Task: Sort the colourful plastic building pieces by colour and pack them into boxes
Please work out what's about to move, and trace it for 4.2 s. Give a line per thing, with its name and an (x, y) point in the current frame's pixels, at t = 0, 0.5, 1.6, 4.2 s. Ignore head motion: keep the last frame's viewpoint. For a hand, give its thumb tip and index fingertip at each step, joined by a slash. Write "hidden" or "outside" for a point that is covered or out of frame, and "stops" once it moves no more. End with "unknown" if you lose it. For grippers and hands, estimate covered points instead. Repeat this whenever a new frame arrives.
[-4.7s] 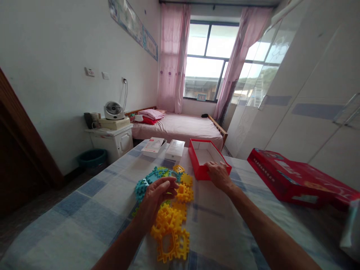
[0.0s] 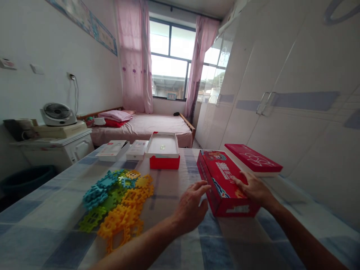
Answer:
red printed box with hinged lid: (225, 182) (215, 186) (211, 187) (222, 205)
left hand: (205, 201)/(214, 188) (200, 185)/(201, 178) (198, 194)/(192, 176) (213, 198)/(208, 186)
right hand: (235, 176)/(239, 171) (227, 191)/(231, 183) (213, 188)/(221, 177) (212, 166)/(212, 152)

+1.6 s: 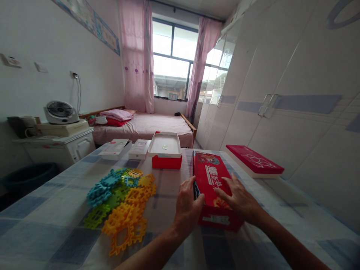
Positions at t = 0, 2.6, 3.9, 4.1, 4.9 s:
red printed box with hinged lid: (215, 187) (227, 207) (230, 194) (208, 202) (155, 188)
bunch of purple building pieces: hidden hidden (227, 194) (211, 196) (163, 186)
left hand: (201, 195)/(195, 176) (217, 199)/(211, 187) (209, 212)/(212, 202) (192, 202)/(200, 199) (133, 168)/(127, 159)
right hand: (216, 189)/(224, 178) (215, 167)/(215, 153) (249, 203)/(245, 212) (223, 192)/(219, 182) (175, 166)/(165, 154)

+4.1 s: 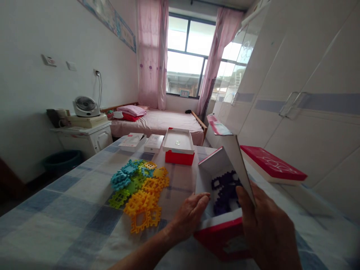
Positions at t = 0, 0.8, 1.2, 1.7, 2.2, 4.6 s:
red printed box with hinged lid: (225, 197) (185, 176) (177, 175) (178, 167) (185, 174) (210, 149)
bunch of purple building pieces: (226, 192) (184, 176) (163, 173) (149, 170) (149, 192) (165, 181)
left hand: (207, 195)/(214, 195) (150, 160)/(144, 151) (140, 167)/(138, 158) (139, 171)/(141, 161) (137, 170)/(139, 161) (167, 198)/(168, 183)
right hand: (241, 189)/(236, 180) (196, 158)/(186, 148) (158, 147)/(157, 146) (148, 138)/(153, 138) (157, 145)/(156, 147) (208, 169)/(212, 161)

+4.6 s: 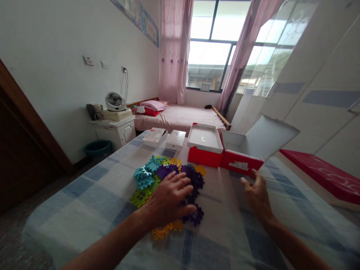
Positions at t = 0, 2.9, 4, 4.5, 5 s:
flat crimson box lid: (323, 175) (297, 170) (294, 176) stops
shallow beige box tray: (323, 194) (323, 194) hidden hidden (239, 177)
bunch of purple building pieces: (188, 184) (170, 173) stops
bunch of orange building pieces: hidden (343, 187) hidden hidden (196, 187)
right hand: (243, 178)/(248, 168) (331, 205)/(317, 191) unknown

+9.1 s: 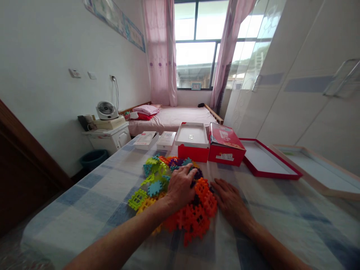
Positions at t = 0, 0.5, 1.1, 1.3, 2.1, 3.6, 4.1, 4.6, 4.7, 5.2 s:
bunch of purple building pieces: (188, 171) (184, 169) (191, 168) (203, 170) (250, 201) stops
bunch of orange building pieces: (194, 211) (191, 212) (191, 212) (191, 212) (191, 212) (191, 212) (223, 230) (236, 227) (236, 227) (209, 212)
bunch of yellow building pieces: (151, 210) (154, 210) (154, 210) (154, 210) (154, 210) (154, 210) (195, 215) (195, 200) (189, 202) (187, 202)
bunch of teal building pieces: (156, 187) (173, 182) (178, 184) (190, 185) (176, 188) (176, 188) (210, 188) (224, 187) (224, 187) (210, 181)
bunch of lime green building pieces: (149, 178) (202, 176) stops
left hand: (196, 183)/(198, 170) (158, 155)/(158, 155) (185, 162)/(185, 156) (201, 172)/(202, 162) (155, 181)/(154, 172) unknown
right hand: (215, 194)/(210, 184) (223, 192)/(216, 181) (221, 192)/(215, 182) (225, 190)/(218, 178) (237, 188)/(234, 178) (310, 214)/(308, 202) (268, 216)/(263, 199) (275, 247)/(267, 206) (270, 269)/(259, 213) (217, 202)/(212, 188)

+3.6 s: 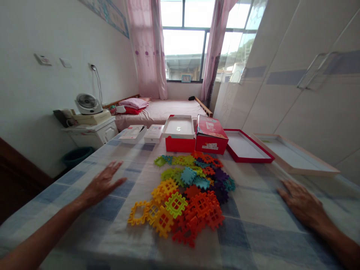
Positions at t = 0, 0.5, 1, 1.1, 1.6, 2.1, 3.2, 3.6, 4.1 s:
bunch of purple building pieces: (220, 185) (220, 185) (220, 185) (220, 185) (220, 185) (221, 176) (226, 175) (224, 179) (220, 170)
bunch of orange building pieces: (198, 212) (206, 210) (216, 206) (216, 206) (193, 195) (195, 198) (195, 203) (184, 196) (192, 192)
bunch of yellow building pieces: (160, 205) (180, 200) (179, 187) (174, 189) (172, 190) (170, 192) (165, 189) hidden hidden
bunch of teal building pieces: (192, 178) (194, 175) (207, 173) (207, 173) (195, 168) (195, 171) (203, 173) (198, 169) (194, 162)
bunch of lime green building pieces: (179, 171) (179, 171) (179, 171) (179, 171) (179, 171) (180, 164) (186, 163) (186, 163) (180, 162)
right hand: (277, 190)/(278, 181) (244, 195)/(241, 181) (247, 218)/(243, 186) (241, 236)/(235, 192) (200, 186)/(196, 174) (224, 173)/(225, 164) (212, 210)/(208, 180) (224, 189)/(227, 171) (194, 193)/(193, 177)

